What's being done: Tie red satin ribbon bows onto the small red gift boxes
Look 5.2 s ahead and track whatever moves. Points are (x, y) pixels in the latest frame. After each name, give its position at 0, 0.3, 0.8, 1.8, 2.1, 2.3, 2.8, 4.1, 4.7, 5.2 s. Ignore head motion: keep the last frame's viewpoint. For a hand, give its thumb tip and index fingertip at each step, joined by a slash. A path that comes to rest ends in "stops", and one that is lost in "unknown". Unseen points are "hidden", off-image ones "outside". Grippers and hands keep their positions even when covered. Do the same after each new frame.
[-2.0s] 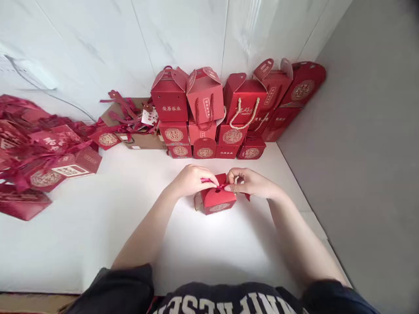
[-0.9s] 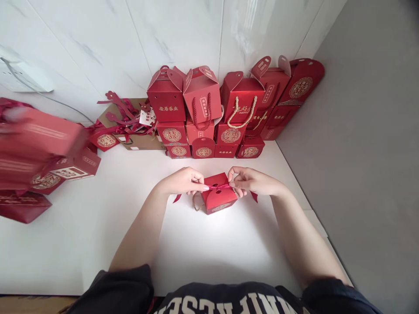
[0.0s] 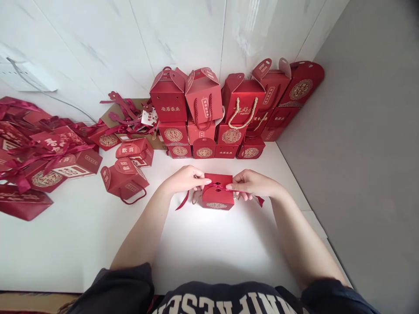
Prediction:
red satin ribbon: (219, 187) (219, 188) (217, 195) (217, 195) (219, 193) (218, 193) (196, 197) (216, 184) (223, 186) (223, 185)
left hand: (213, 182)/(202, 190) (211, 188)/(201, 193) (203, 198)/(195, 200) (196, 203)/(196, 202) (200, 200)/(195, 201) (202, 197)/(196, 200) (207, 196)/(201, 203) (199, 195)/(197, 196) (218, 187)/(217, 190) (223, 185)/(221, 187)
right hand: (226, 187)/(236, 196) (229, 189)/(238, 196) (230, 197)/(237, 205) (231, 180)/(231, 183) unknown

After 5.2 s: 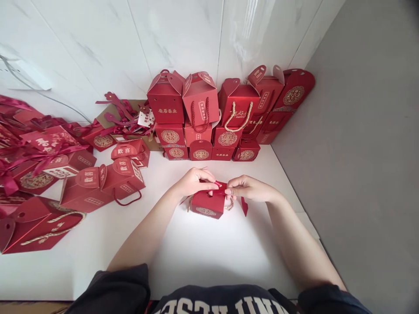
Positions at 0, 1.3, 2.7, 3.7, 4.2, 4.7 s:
red satin ribbon: (219, 187) (214, 188) (207, 193) (214, 191) (214, 191) (210, 192)
left hand: (219, 187)/(217, 189) (214, 191)/(214, 192) (213, 188)/(204, 185) (212, 185)/(211, 191) (209, 190)/(211, 187) (209, 200)/(212, 184)
right hand: (227, 192)/(230, 201) (218, 186)/(213, 184) (217, 192)/(212, 194) (217, 186)/(215, 187) (217, 191)/(216, 193) (221, 195)/(219, 195)

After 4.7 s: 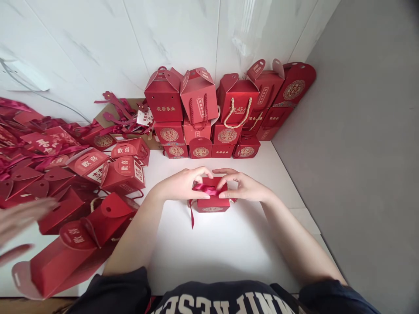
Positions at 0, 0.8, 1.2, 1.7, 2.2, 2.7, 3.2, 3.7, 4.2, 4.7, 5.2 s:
red satin ribbon: (209, 189) (212, 190) (215, 186) (215, 188) (214, 191) (221, 188) (219, 184) (214, 185) (216, 186) (215, 190) (211, 191)
left hand: (208, 197)/(212, 181) (207, 192)/(199, 195) (209, 187)/(201, 191) (207, 189)/(197, 191) (201, 198)/(200, 199) (218, 189)/(215, 193) (217, 187)/(215, 189) (217, 192)/(214, 189) (216, 192)/(207, 185) (214, 192)/(201, 185) (212, 190)/(196, 183)
right hand: (220, 192)/(219, 192) (222, 189)/(232, 194) (223, 186)/(232, 193) (227, 186)/(238, 193) (227, 189)/(235, 194) (228, 188)/(236, 194) (229, 188)/(237, 194) (217, 187)/(208, 185) (217, 181)/(218, 184) (216, 187)/(216, 187) (216, 189)/(212, 193)

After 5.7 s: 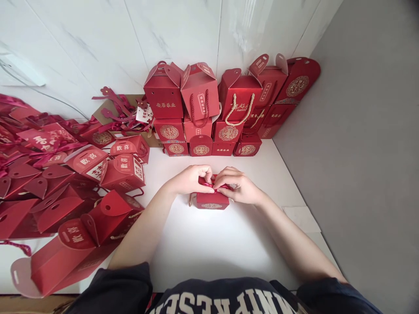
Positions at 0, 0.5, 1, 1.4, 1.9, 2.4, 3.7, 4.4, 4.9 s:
small red gift box with gold emblem: (211, 197) (213, 199) (215, 199) (214, 198) (213, 197) (214, 197) (213, 197) (208, 188) (207, 191)
red satin ribbon: (214, 185) (219, 185) (216, 189) (215, 189) (215, 192) (214, 192) (212, 194) (207, 183) (205, 186)
left hand: (214, 192)/(208, 183) (209, 181)/(215, 183) (209, 188)/(211, 189) (199, 181)/(197, 185) (205, 188)/(201, 195) (196, 194)/(195, 197) (204, 191)/(198, 199) (201, 182)/(191, 194) (199, 180)/(187, 194)
right hand: (218, 190)/(214, 191) (219, 192)/(219, 190) (216, 190)/(213, 189) (217, 192)/(215, 191) (219, 191)/(221, 193) (230, 187)/(233, 192) (227, 201)/(240, 206) (224, 182)/(222, 188) (225, 185)/(230, 195)

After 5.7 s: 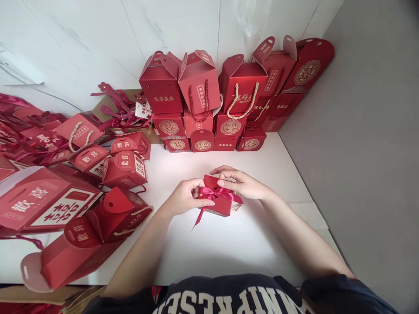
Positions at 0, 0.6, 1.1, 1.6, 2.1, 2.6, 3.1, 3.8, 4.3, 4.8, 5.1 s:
small red gift box with gold emblem: (217, 196) (217, 196) (217, 197) (215, 195) (216, 186) (221, 193) (223, 195) (222, 194) (218, 198) (215, 197) (214, 197)
red satin ribbon: (215, 193) (215, 194) (214, 194) (213, 191) (217, 183) (219, 188) (223, 188) (222, 188) (218, 192) (212, 193) (210, 193)
left hand: (215, 203)/(200, 197) (215, 204)/(201, 198) (214, 203)/(206, 197) (200, 191)/(199, 217) (204, 190)/(201, 196) (203, 185)/(198, 183) (220, 188)/(219, 189) (216, 189)/(213, 188) (209, 190)/(201, 195) (207, 187)/(201, 197) (208, 187)/(195, 197)
right hand: (218, 183)/(223, 190) (224, 191)/(232, 195) (226, 188)/(233, 193) (225, 190)/(228, 196) (230, 178)/(235, 186) (225, 181)/(237, 189) (225, 181)/(235, 188) (231, 169)/(229, 174) (232, 198)/(238, 197) (225, 195)/(227, 195) (222, 192)/(225, 196)

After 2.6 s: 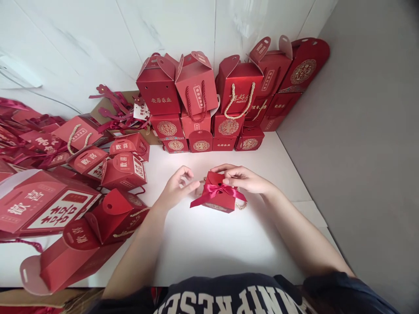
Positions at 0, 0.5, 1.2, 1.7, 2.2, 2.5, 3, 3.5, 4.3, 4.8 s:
red satin ribbon: (218, 188) (221, 188) (221, 188) (216, 192) (211, 193) (209, 193) (212, 193) stops
left hand: (201, 185)/(197, 183) (219, 188)/(218, 189) (214, 189)/(212, 188) (208, 190)/(200, 195) (205, 187)/(200, 198) (206, 187)/(194, 197) (208, 188)/(191, 195) (207, 184)/(195, 195) (211, 195)/(200, 199) (206, 188)/(194, 198)
right hand: (223, 181)/(235, 188) (223, 181)/(234, 187) (229, 169)/(227, 174) (231, 198)/(236, 197) (224, 195)/(226, 195) (221, 192)/(224, 196) (220, 196)/(233, 204) (229, 204)/(241, 209) (222, 188)/(228, 191) (221, 189)/(232, 194)

